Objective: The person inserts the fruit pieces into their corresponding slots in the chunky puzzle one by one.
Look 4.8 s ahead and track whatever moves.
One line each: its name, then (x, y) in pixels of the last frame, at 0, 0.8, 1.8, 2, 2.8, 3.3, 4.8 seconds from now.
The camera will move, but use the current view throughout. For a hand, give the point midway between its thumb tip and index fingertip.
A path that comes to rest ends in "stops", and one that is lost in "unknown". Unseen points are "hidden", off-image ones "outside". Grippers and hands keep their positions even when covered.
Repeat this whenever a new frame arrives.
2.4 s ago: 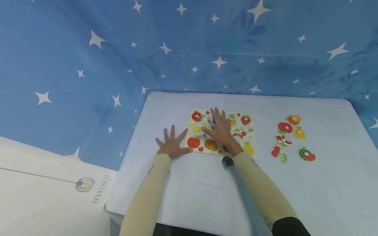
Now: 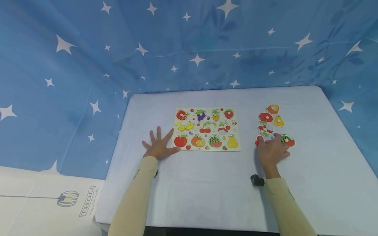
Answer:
red cherries puzzle piece: (258, 142) (248, 137) (213, 124) (209, 123) (203, 129) (202, 129) (206, 128)
right hand: (273, 136) (260, 132) (218, 120) (213, 119) (207, 124) (206, 125) (247, 106)

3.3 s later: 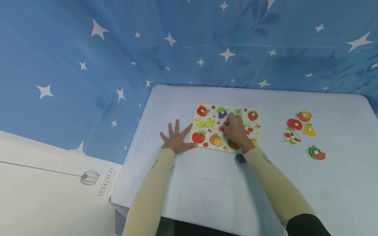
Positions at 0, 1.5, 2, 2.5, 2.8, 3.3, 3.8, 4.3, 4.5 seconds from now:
red and white radish puzzle piece: (292, 138) (292, 138) (292, 138) (292, 138) (293, 137) (291, 137) (279, 136) (255, 131) (251, 131)
right hand: (227, 125) (277, 110) (298, 122) (300, 132) (299, 133) (298, 132) (283, 129) (262, 125) (259, 125)

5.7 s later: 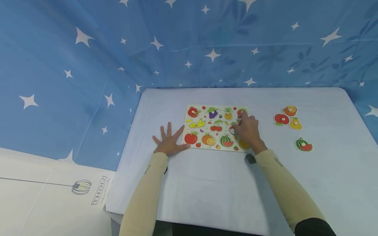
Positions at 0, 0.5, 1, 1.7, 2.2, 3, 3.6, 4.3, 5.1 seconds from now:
red apple puzzle piece: (281, 119) (281, 119) (281, 119) (281, 119) (280, 119) (278, 120) (269, 128) (264, 130) (254, 127)
right hand: (239, 122) (238, 123) (244, 114) (285, 113) (287, 117) (286, 117) (270, 123) (267, 124) (257, 120)

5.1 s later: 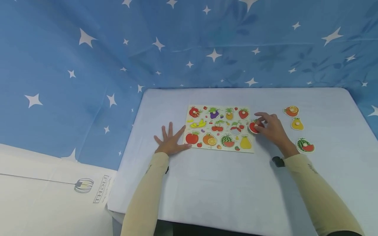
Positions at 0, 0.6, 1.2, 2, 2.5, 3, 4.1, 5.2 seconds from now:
red apple puzzle piece: (255, 127) (220, 128) (195, 134) (190, 138) stops
right hand: (258, 120) (222, 122) (196, 128) (190, 132) (190, 133) (190, 134) (206, 124) (275, 112)

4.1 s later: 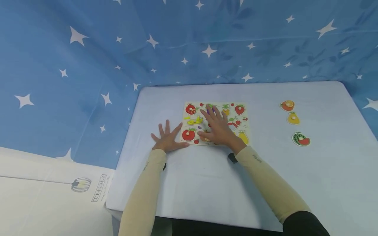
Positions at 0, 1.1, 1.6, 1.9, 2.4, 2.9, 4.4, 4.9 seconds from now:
orange fruit puzzle piece: (288, 106) (288, 106) (289, 106) (287, 106) (285, 109) (274, 113) (231, 118) (214, 126)
right hand: (202, 121) (271, 108) (291, 104) (292, 105) (292, 105) (281, 108) (236, 112) (219, 124)

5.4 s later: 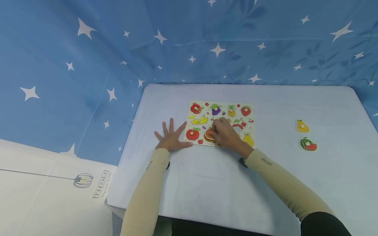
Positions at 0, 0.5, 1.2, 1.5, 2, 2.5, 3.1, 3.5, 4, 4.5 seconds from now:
right hand: (214, 133) (212, 136) (211, 134) (210, 133) (221, 124) (256, 119) (287, 125) (302, 128) (310, 134) (314, 140)

